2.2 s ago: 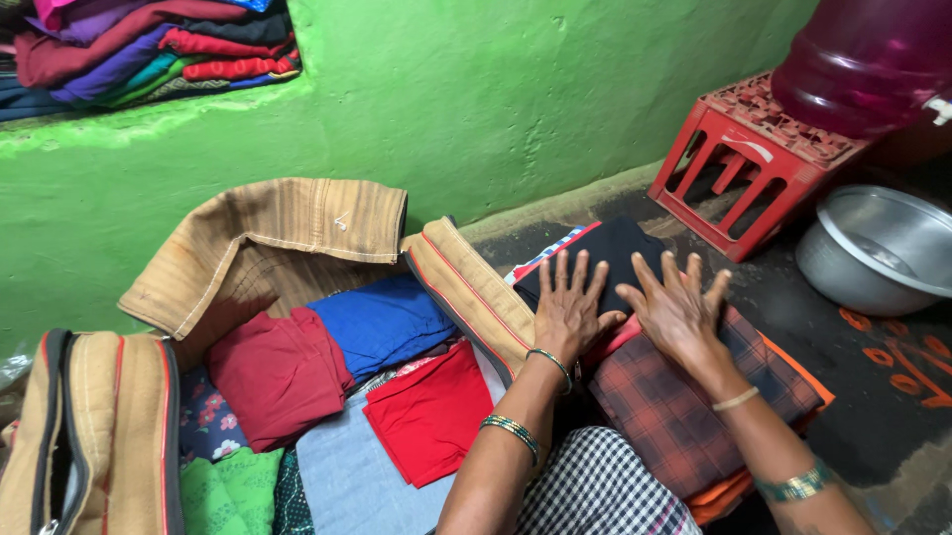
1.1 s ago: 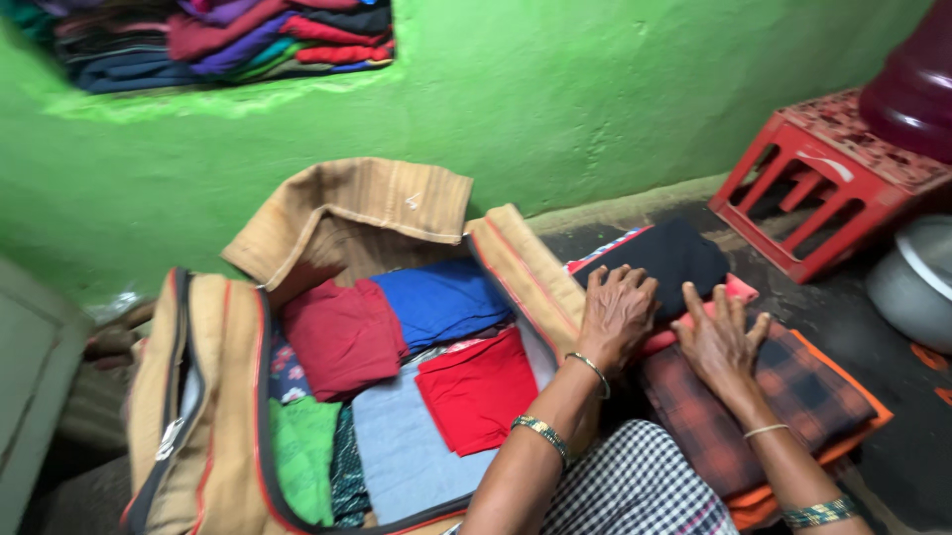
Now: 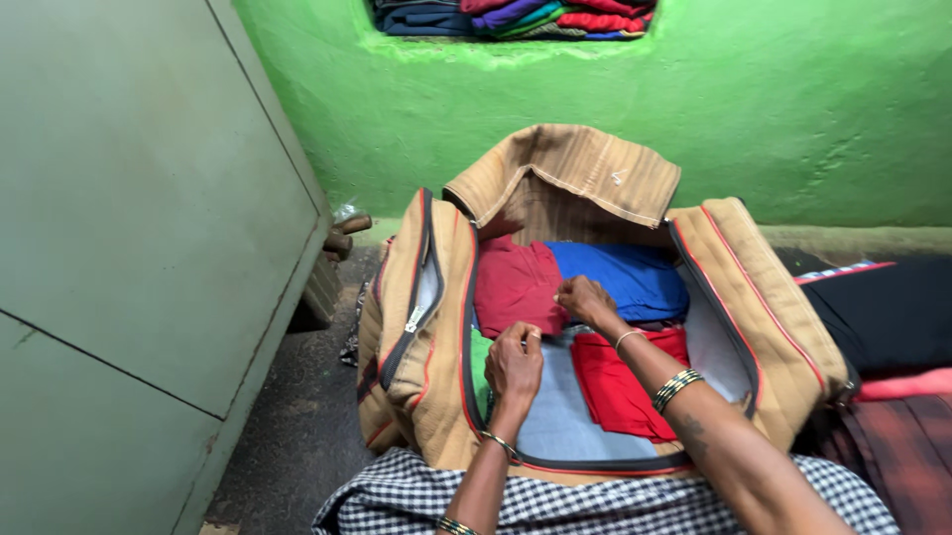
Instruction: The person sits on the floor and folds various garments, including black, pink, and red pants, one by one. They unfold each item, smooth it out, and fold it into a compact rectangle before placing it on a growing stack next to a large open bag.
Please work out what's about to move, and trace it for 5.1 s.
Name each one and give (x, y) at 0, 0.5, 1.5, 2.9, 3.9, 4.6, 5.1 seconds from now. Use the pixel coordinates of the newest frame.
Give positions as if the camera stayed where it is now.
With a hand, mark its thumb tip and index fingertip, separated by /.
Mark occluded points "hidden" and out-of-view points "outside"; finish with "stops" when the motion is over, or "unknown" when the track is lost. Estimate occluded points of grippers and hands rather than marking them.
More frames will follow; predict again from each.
maroon printed T-shirt: (516, 285) (514, 285) (559, 304) (677, 305) (627, 366) (704, 335) (713, 325)
left hand: (534, 328)/(533, 333) (535, 326)/(533, 331) (565, 282)/(561, 280) (606, 328)/(607, 301) (669, 253)/(652, 233) (653, 407)/(622, 341) (572, 304)/(584, 298)
right hand: (557, 297)/(560, 297) (538, 311)/(554, 308) (571, 320)/(575, 296) (866, 130)/(873, 151) (685, 266)/(661, 256) (832, 172)/(839, 184) (912, 153)/(921, 171)

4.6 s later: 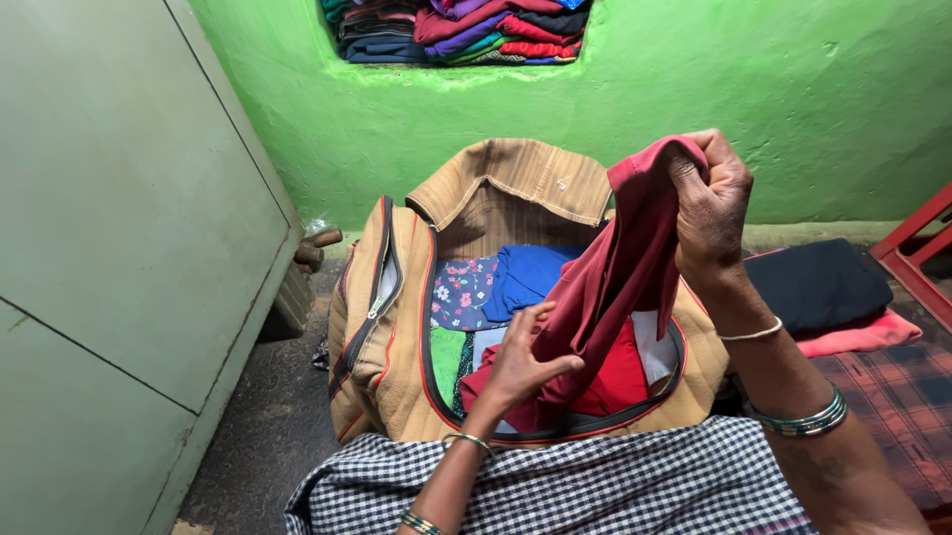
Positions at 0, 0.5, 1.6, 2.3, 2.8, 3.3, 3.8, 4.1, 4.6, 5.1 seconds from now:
maroon printed T-shirt: (602, 290) (609, 282) (564, 288) (553, 334) (552, 337) (563, 275) (588, 252) (586, 250) (557, 224) (556, 150)
left hand: (576, 361)/(548, 308) (504, 279)/(514, 273) (487, 164)/(480, 176) (564, 216)/(568, 214) (572, 250)/(562, 221) (508, 301)/(513, 292) (615, 289)/(585, 258) (591, 352)/(571, 333) (431, 236)/(427, 254) (363, 117)/(356, 130)
right hand: (666, 148)/(671, 156) (716, 130)/(724, 143) (677, 161)/(667, 170) (582, 246)/(577, 242) (597, 217)/(587, 195) (632, 122)/(641, 117) (618, 131)/(630, 129) (645, 104)/(663, 98) (709, 80)/(728, 79) (785, 10)/(829, 4)

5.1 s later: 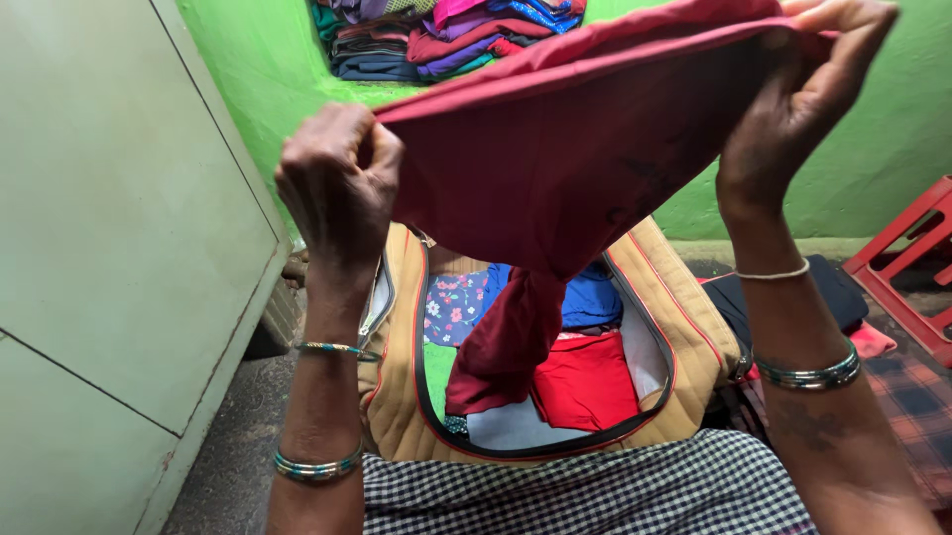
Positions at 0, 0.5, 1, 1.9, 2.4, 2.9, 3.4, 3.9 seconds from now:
maroon printed T-shirt: (558, 163) (571, 188) (750, 212) (745, 218) (616, 254) (600, 246) (599, 260) (544, 257)
left hand: (372, 126)/(364, 138) (415, 103)/(420, 113) (719, 330)/(731, 316) (562, 277)/(554, 263) (510, 254)/(540, 232) (487, 278)/(499, 248) (503, 306)/(507, 288) (389, 224)/(393, 225)
right hand: (774, 39)/(814, 36) (746, 34)/(771, 49) (585, 144)/(587, 156) (709, 40)/(712, 46) (677, 51)/(687, 51) (710, 49)/(712, 58) (701, 116)/(694, 108) (693, 150)/(692, 157)

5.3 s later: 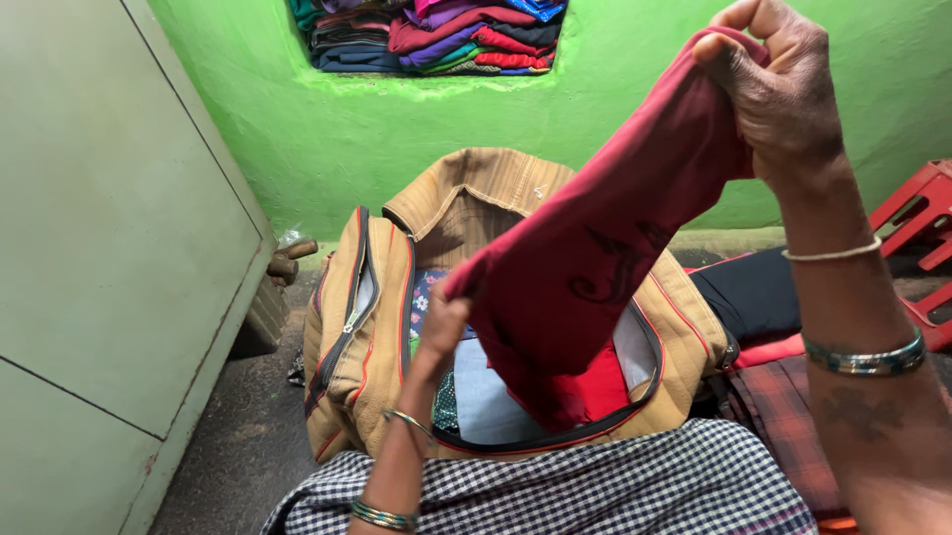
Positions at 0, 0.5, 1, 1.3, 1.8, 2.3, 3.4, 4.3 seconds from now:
maroon printed T-shirt: (588, 253) (557, 261) (551, 304) (522, 294) (555, 310) (594, 294) (631, 255) (546, 289)
left hand: (476, 297)/(492, 264) (471, 264)/(480, 251) (492, 277)/(509, 267) (473, 257)/(490, 255) (606, 373)/(620, 312) (621, 416)/(615, 399) (448, 288)/(448, 265) (399, 289)/(405, 268)
right hand: (709, 47)/(713, 49) (748, 43)/(739, 62) (646, 184)/(657, 184) (635, 229)/(624, 226) (560, 286)/(551, 277) (627, 206)/(609, 191) (825, 175)/(785, 142) (791, 234)/(749, 208)

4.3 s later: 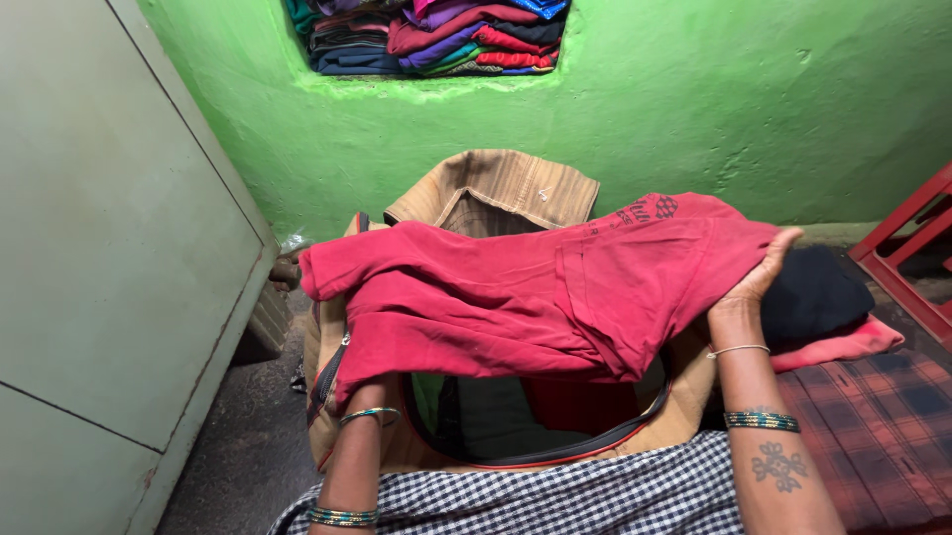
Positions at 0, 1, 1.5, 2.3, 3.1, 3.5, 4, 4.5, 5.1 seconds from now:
maroon printed T-shirt: (543, 294) (611, 292) (618, 303) (493, 324) (472, 299) (468, 298) (464, 297) (486, 317) (513, 334)
left hand: (393, 297)/(400, 275) (446, 306)/(447, 282) (449, 300)/(452, 281) (477, 314)/(491, 272) unknown
right hand: (796, 234)/(752, 208) (840, 221)/(803, 194) (834, 210)/(824, 184) (469, 335)/(462, 271) (500, 318)/(483, 268) (580, 277)/(567, 267) (570, 283)/(556, 280) (610, 286)/(601, 245) (641, 312)/(614, 248)

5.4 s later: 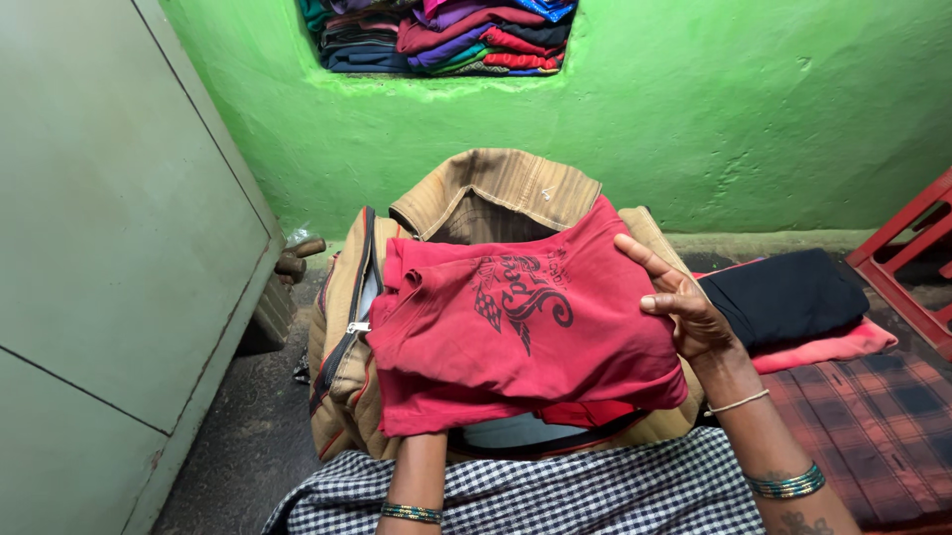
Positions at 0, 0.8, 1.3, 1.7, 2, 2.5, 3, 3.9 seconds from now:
maroon printed T-shirt: (521, 327) (512, 340) (514, 351) (517, 336) (509, 349) (574, 337) (580, 371) (577, 379)
right hand: (646, 310)/(616, 242) (521, 315)/(504, 242) (493, 311)/(485, 255) (448, 394)/(447, 317) (499, 317)/(505, 261) (601, 298)/(540, 285) (631, 345)/(570, 334) (631, 371)/(570, 367)

